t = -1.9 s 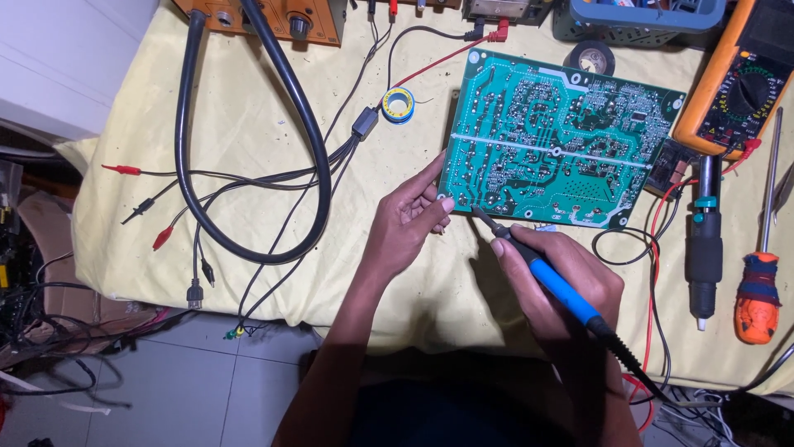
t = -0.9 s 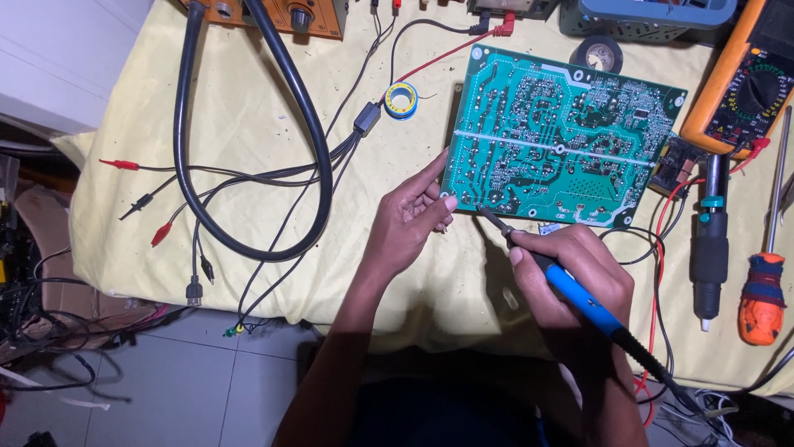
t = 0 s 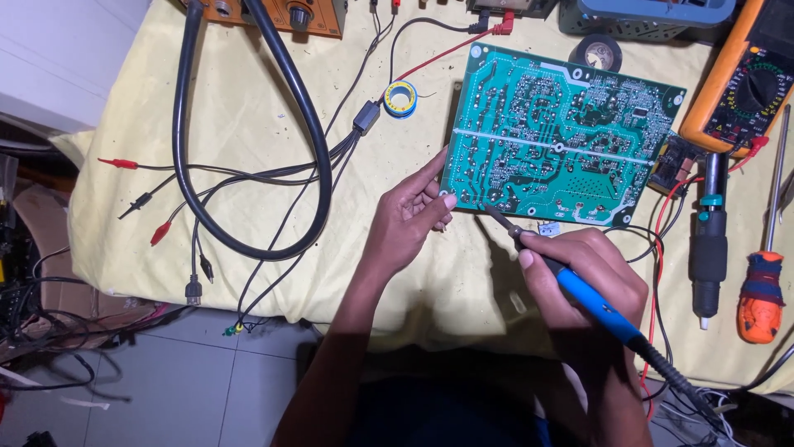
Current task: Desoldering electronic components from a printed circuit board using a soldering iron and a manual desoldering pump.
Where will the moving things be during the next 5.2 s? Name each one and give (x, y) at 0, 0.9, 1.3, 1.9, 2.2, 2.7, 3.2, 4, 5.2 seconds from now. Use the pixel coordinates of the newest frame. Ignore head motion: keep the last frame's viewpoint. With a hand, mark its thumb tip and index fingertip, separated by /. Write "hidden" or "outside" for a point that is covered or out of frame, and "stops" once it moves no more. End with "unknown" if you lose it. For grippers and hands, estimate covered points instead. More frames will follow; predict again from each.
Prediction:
blue-handled soldering iron: (571, 281) (567, 286) (555, 284) (558, 269) (549, 277) (551, 271) (550, 272) (582, 278) (558, 270)
right hand: (527, 247)/(527, 238) (526, 254)/(524, 242) (515, 254)/(514, 244) (521, 241)/(522, 233) (508, 245)/(507, 232) (504, 240)/(505, 217) (505, 239)/(507, 217) (533, 242)/(534, 229) (515, 240)/(515, 231)

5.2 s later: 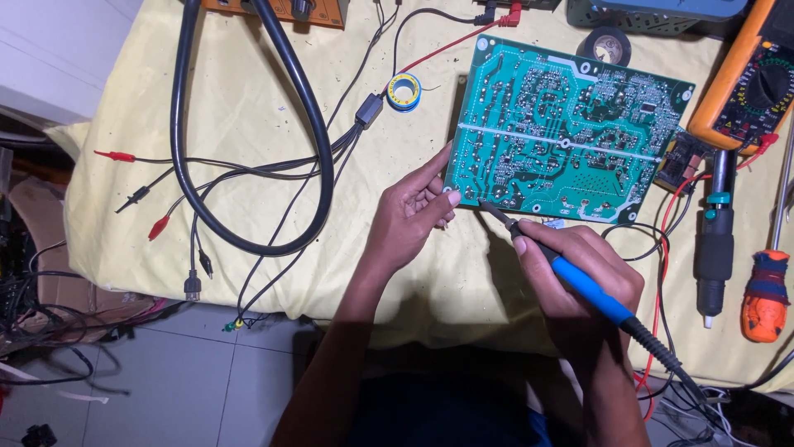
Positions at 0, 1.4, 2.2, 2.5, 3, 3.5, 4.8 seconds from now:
blue-handled soldering iron: (566, 269) (567, 271) (569, 273) (574, 273) (569, 270) (569, 270) (647, 297)
right hand: (522, 238)/(522, 229) (526, 238)/(524, 232) (527, 239)/(525, 232) (533, 240)/(531, 233) (527, 237)/(524, 233) (528, 236)/(523, 231) (608, 270)/(607, 249)

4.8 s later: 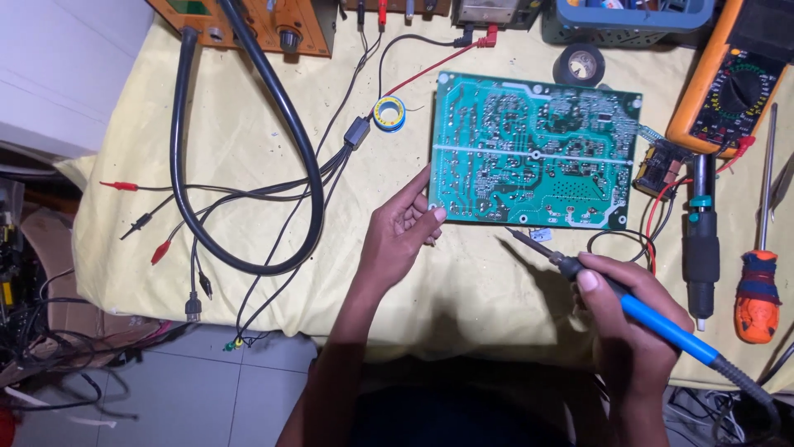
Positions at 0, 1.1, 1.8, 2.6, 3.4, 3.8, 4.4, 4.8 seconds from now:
green printed circuit board: (537, 153) (562, 154) (588, 118) (601, 127) (604, 131) (611, 130) (610, 145) (608, 150)
blue-handled soldering iron: (627, 302) (682, 331) (683, 329) (677, 286) (672, 287) (677, 298) stops
left hand: (442, 213)/(431, 166) (467, 221)/(469, 197) (487, 168)/(485, 158) (509, 201)/(509, 194) (512, 205)/(511, 197) (518, 210)/(519, 202) (518, 230)/(520, 220) (514, 242)/(512, 224)
right hand: (588, 277)/(587, 256) (675, 319)/(660, 295) (669, 328)/(664, 291) (642, 253)/(632, 234) (624, 258)/(628, 236) (630, 262)/(630, 242) (651, 282)/(640, 254) (649, 285)/(639, 257)

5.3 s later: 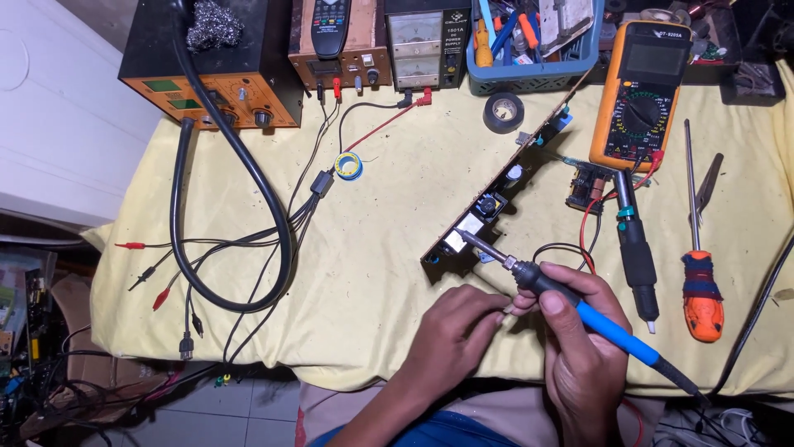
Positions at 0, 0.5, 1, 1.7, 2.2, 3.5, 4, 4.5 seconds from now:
green printed circuit board: (506, 183) (506, 183) (506, 183) (506, 183) (506, 183) (491, 175) (472, 165) (472, 165)
blue-handled soldering iron: (576, 309) (579, 311) (584, 315) (589, 311) (594, 327) (583, 327) stops
black and teal desoldering pump: (634, 248) (634, 248) (632, 253) (514, 361) (351, 317) (402, 212) (349, 166) (374, 162)
left hand: (499, 315)/(505, 304) (628, 292)/(650, 249) (655, 281)/(640, 261) (533, 358)/(533, 314) (344, 347)/(364, 335) (431, 235)/(422, 214) (354, 162)/(384, 144) (358, 155)/(401, 149)
right hand: (549, 294)/(546, 270) (552, 296)/(548, 272) (560, 300)/(555, 274) (569, 302)/(566, 275) (586, 322)/(578, 297) (597, 331)/(587, 306) stops

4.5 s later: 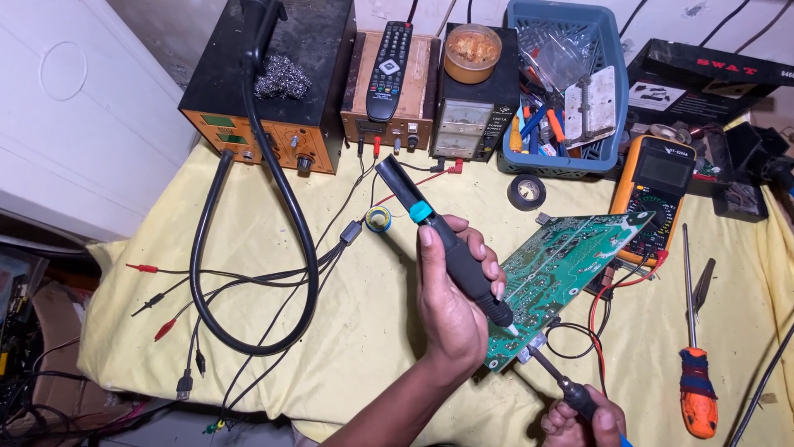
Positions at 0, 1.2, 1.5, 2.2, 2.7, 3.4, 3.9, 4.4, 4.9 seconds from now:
green printed circuit board: (552, 276) (552, 276) (552, 276) (552, 276) (538, 275) (539, 277) (515, 278) (493, 276) (501, 273)
blue-handled soldering iron: (587, 409) (589, 408) (589, 408) (587, 409) (591, 409) (586, 412) (603, 420) (611, 428) (540, 415)
black and teal desoldering pump: (449, 248) (451, 252) (452, 252) (459, 246) (487, 345) (447, 351) (427, 338) (410, 317) (405, 308)
left hand: (424, 233)/(461, 230) (425, 236)/(460, 234) (428, 237)/(463, 235) (432, 230)/(465, 231) (514, 386)/(496, 352) (494, 358)/(474, 354) (468, 348)/(451, 342) (431, 341)/(416, 311) (427, 329)/(418, 299)
right hand: (605, 416)/(595, 391) (605, 415)/(592, 388) (605, 415)/(592, 387) (602, 417)/(593, 391) (614, 422)/(600, 392) (607, 425)/(595, 398) (628, 425)/(590, 432) (644, 444)/(612, 424) (539, 417)/(534, 393)

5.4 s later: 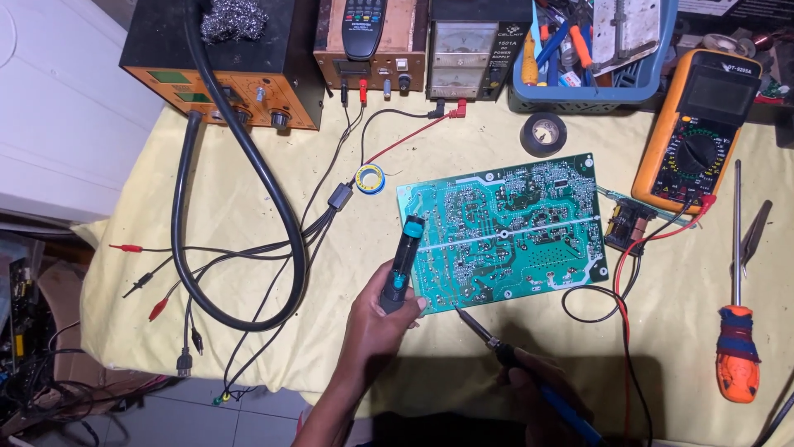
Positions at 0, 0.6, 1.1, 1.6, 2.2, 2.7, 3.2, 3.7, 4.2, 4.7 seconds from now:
blue-handled soldering iron: (531, 379) (529, 373) (531, 374) (529, 374) (527, 379) (533, 371) (531, 369) (530, 367) (538, 357) (541, 355)
right hand: (515, 375)/(520, 352) (516, 371)/(515, 346) (515, 370)/(515, 344) (513, 367)/(514, 347) (511, 371)/(515, 349) (517, 363)/(515, 340) (517, 360)/(512, 338) (515, 358)/(508, 337) (522, 345)/(509, 326) (527, 343)/(515, 326)

